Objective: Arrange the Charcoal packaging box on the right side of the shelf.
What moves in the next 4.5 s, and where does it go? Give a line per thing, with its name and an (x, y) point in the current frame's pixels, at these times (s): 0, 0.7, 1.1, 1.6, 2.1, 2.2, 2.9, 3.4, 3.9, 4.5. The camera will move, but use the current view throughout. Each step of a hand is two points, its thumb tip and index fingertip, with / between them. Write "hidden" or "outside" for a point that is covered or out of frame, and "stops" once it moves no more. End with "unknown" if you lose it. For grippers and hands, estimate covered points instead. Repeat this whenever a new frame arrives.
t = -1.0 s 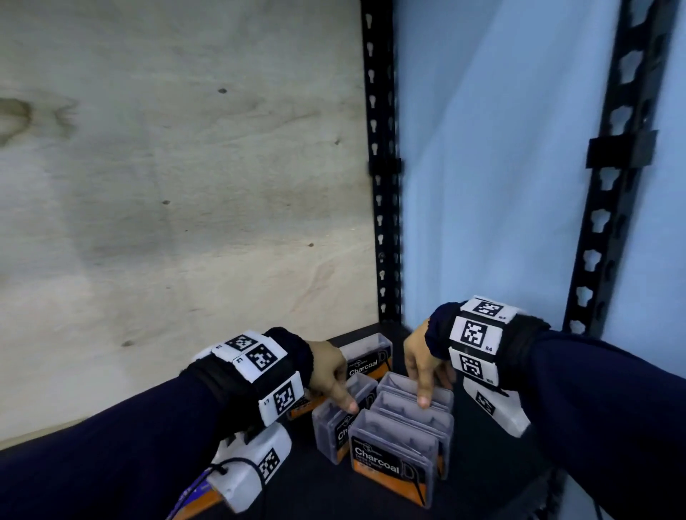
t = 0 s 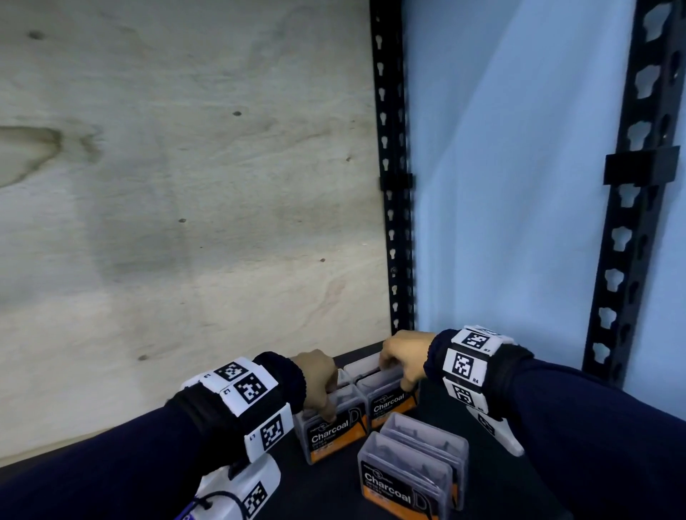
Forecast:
Charcoal packaging box: (403, 482) (403, 482) (403, 482) (403, 481) (366, 473) (363, 470) (356, 441) stops
Charcoal packaging box: (431, 450) (431, 450) (431, 450) (440, 454) (432, 426) (420, 417) (405, 418) stops
Charcoal packaging box: (332, 427) (332, 426) (331, 428) (334, 446) hidden hidden hidden hidden hidden hidden
left hand: (338, 415)/(325, 397) (329, 426)/(313, 391) (350, 414)/(326, 374) (380, 472)/(384, 431) (361, 479)/(350, 431) (358, 469)/(347, 428) (332, 430)/(334, 412) (332, 428)/(340, 399) (333, 466)/(327, 369) (340, 467)/(327, 367)
right hand: (400, 385)/(379, 362) (396, 395)/(367, 357) (400, 386)/(380, 353) (432, 446)/(421, 419) (444, 429)/(409, 390) (433, 419)/(399, 382) (412, 404)/(382, 380) (411, 407)/(386, 381) (415, 428)/(372, 350) (404, 432)/(371, 354)

